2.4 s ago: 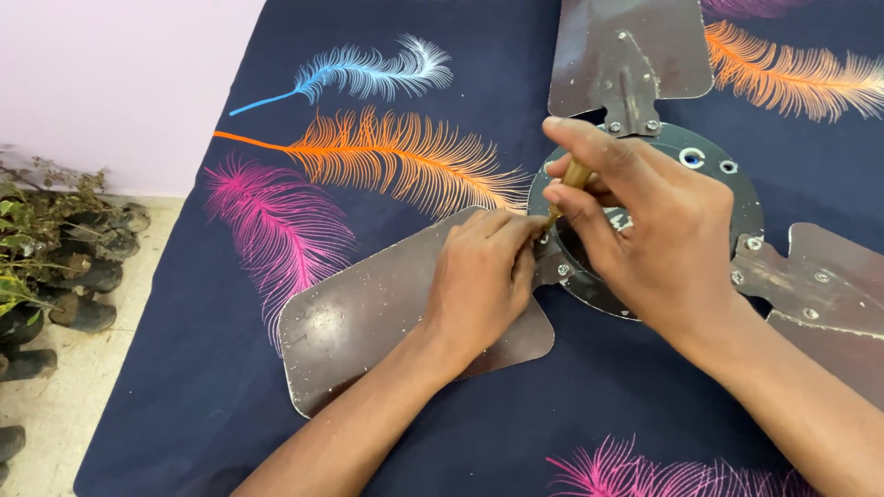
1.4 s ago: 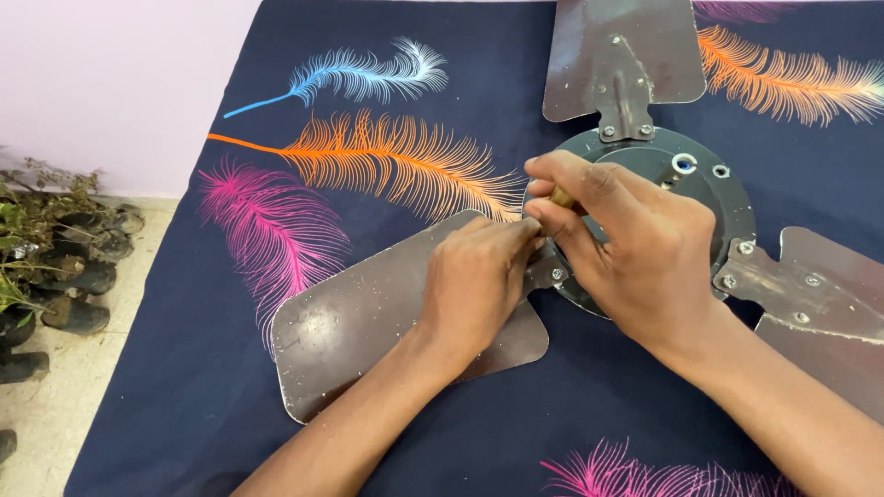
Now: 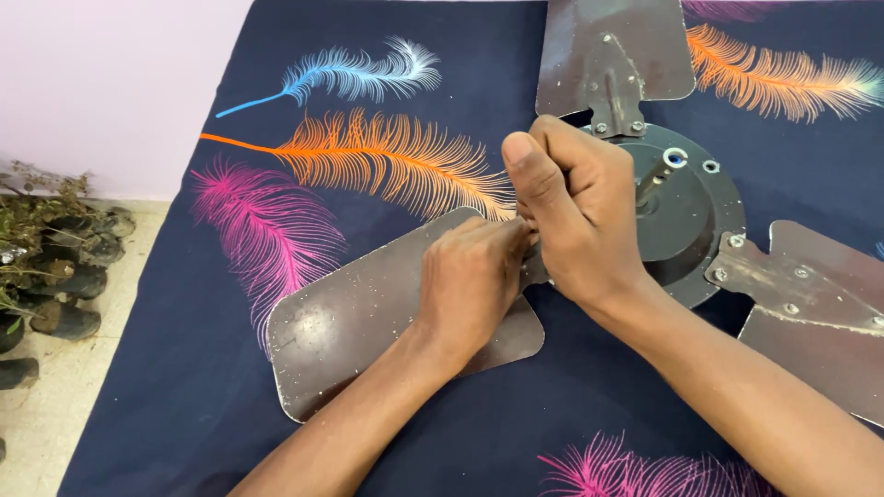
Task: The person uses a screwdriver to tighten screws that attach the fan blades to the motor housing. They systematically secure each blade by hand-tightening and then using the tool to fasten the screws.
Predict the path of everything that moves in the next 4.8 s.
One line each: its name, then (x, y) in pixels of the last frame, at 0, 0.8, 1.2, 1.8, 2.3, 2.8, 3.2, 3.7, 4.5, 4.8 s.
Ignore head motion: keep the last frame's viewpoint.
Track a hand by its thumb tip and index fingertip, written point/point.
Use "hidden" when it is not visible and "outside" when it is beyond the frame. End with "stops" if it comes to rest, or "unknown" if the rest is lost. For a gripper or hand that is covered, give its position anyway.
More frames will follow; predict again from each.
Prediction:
yellow-handled screwdriver: hidden (554, 189) (539, 193) (538, 211) (552, 189) (556, 196) stops
left hand: (523, 243)/(525, 240) (536, 242)/(530, 203) (536, 228)/(531, 221) (543, 229)/(537, 199) (538, 230)/(538, 194) (519, 227)/(535, 193) (519, 233)/(536, 207) (517, 243)/(532, 218) (520, 236)/(538, 205) (530, 240)/(538, 210)
right hand: (514, 140)/(541, 195) (529, 195)/(545, 163) (517, 205)/(522, 170) (544, 215)/(530, 177) (532, 193)/(534, 144) (553, 187)/(537, 136) (557, 183)/(536, 132) (522, 202)/(528, 143) (551, 180)/(556, 129) (535, 186)/(552, 139)

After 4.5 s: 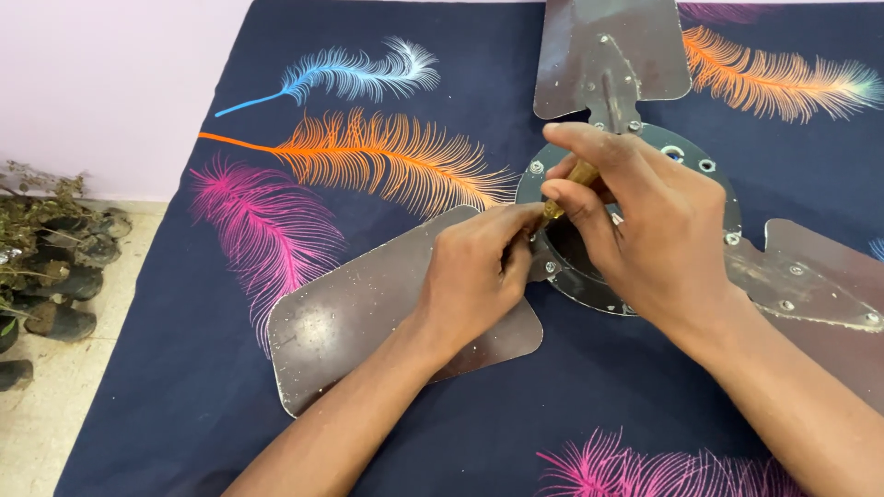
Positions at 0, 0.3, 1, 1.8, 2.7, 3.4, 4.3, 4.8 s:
yellow-handled screwdriver: (566, 193) (565, 197) (567, 192) (551, 208) (555, 203) (561, 197) (569, 195) (788, 191)
left hand: (523, 236)/(542, 205) (533, 240)/(541, 210) (544, 235)/(543, 219) (538, 232)/(544, 210) (543, 230)/(544, 205) (540, 231)/(540, 214) (545, 238)/(545, 205) (567, 265)/(587, 226)
right hand: (556, 181)/(562, 129) (540, 186)/(558, 139) (531, 199)/(548, 139) (546, 195)/(535, 159) (548, 190)/(548, 161) (551, 205)/(533, 138) (561, 193)/(550, 143) (776, 180)/(813, 128)

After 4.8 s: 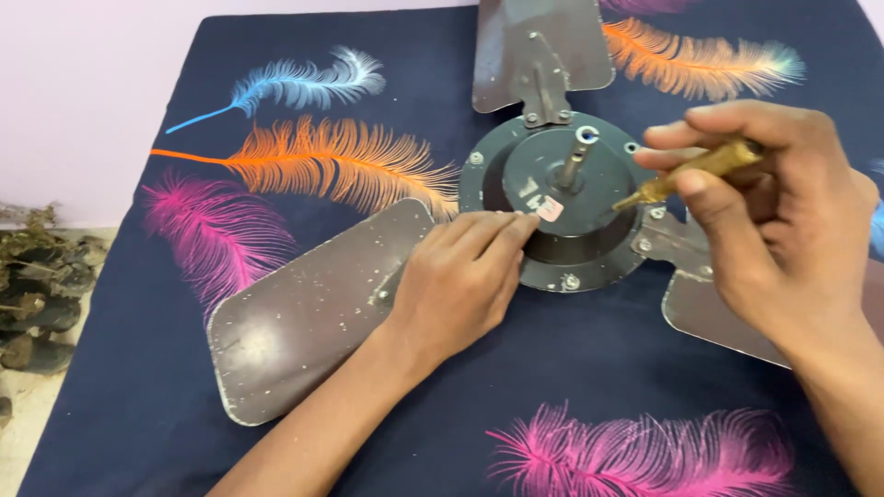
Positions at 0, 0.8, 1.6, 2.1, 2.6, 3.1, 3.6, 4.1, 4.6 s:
yellow-handled screwdriver: (695, 170) (779, 225) (756, 231) (757, 224) (757, 224) (749, 234) (747, 227) (757, 217) (738, 231)
left hand: (515, 254)/(530, 215) (658, 273)/(670, 238) (652, 270)/(657, 241) stops
right hand: (684, 161)/(709, 110) (767, 214)/(822, 177) (721, 217)/(797, 182) (734, 209)/(787, 172) (720, 210)/(790, 176) (718, 230)/(753, 182) (738, 233)/(766, 172) (729, 212)/(784, 151) (720, 228)/(747, 181)

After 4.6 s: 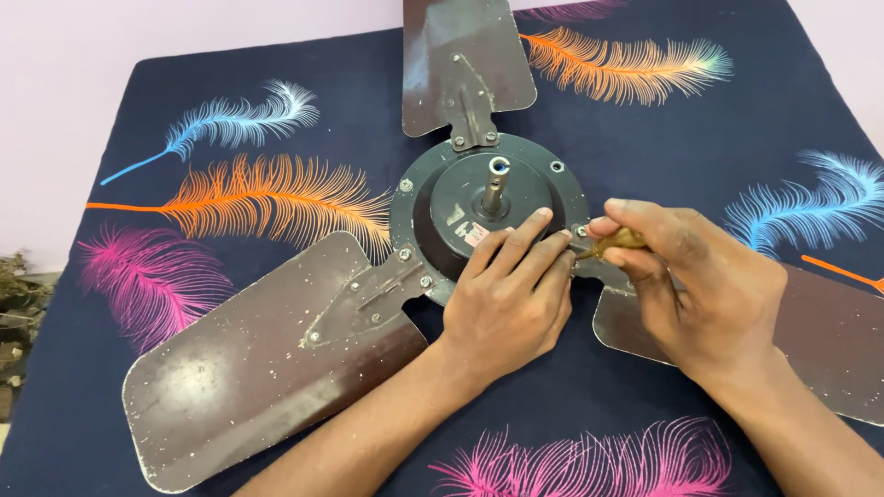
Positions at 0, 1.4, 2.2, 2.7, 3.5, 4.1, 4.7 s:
yellow-handled screwdriver: (619, 242) (610, 241) (633, 244) (635, 239) (629, 241) (637, 230) (649, 205)
left hand: (565, 281)/(567, 250) (565, 281)/(568, 249) (567, 283)/(568, 253) (566, 283)/(569, 253) (567, 285)/(569, 254) (567, 283)/(569, 252) (564, 283)/(567, 226)
right hand: (608, 238)/(616, 195) (606, 242)/(617, 211) (618, 235)/(655, 189) (622, 232)/(657, 183) (622, 243)/(645, 185) (623, 233)/(646, 177) (637, 201)/(678, 162)

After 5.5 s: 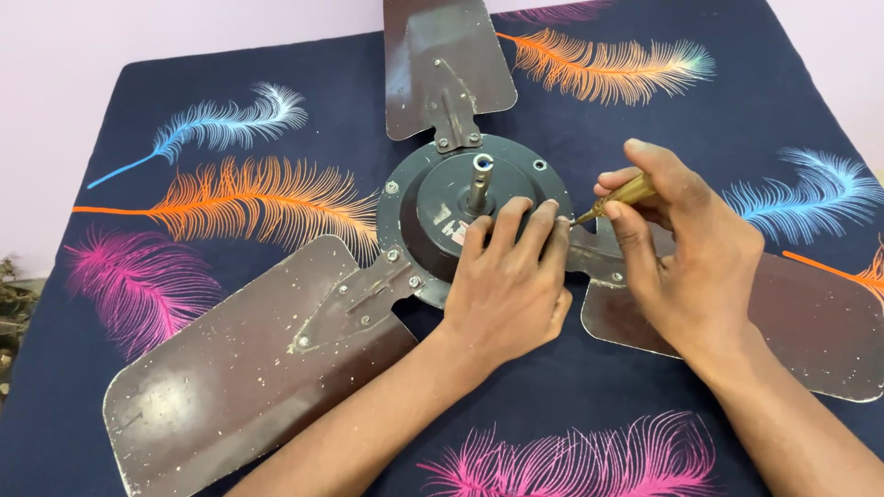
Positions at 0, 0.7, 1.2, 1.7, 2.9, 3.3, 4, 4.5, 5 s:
yellow-handled screwdriver: (623, 195) (621, 200) (634, 200) (629, 198) (620, 192) (618, 190) (612, 177) stops
right hand: (613, 200)/(636, 143) (619, 205)/(631, 156) (629, 185)/(652, 147) (623, 185)/(652, 145) (620, 184)/(637, 137) (621, 184)/(634, 130) (599, 167)/(614, 124) (595, 166)/(610, 137) (589, 166)/(624, 136)

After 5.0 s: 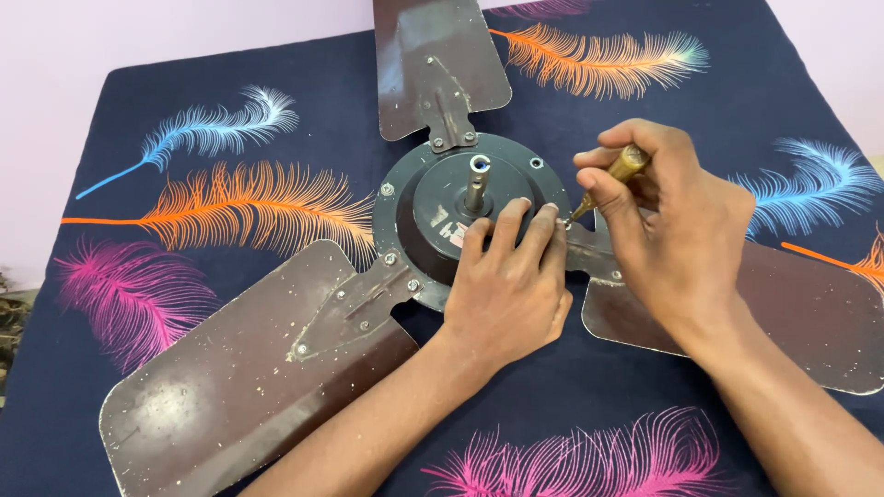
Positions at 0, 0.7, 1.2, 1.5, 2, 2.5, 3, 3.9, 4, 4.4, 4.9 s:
yellow-handled screwdriver: (612, 177) (601, 184) (605, 191) (608, 189) (604, 184) (607, 186) (604, 183) (580, 197) (592, 186) (595, 186) (602, 198)
right hand: (583, 165)/(618, 133) (579, 185)/(611, 111) (599, 172)/(601, 138) (617, 178)/(601, 130) (604, 178)/(604, 133) (621, 185)/(614, 124) (599, 170)/(612, 123) (582, 188)/(578, 152) (588, 179)/(591, 137) (579, 189)/(591, 128) (601, 199)/(593, 156)

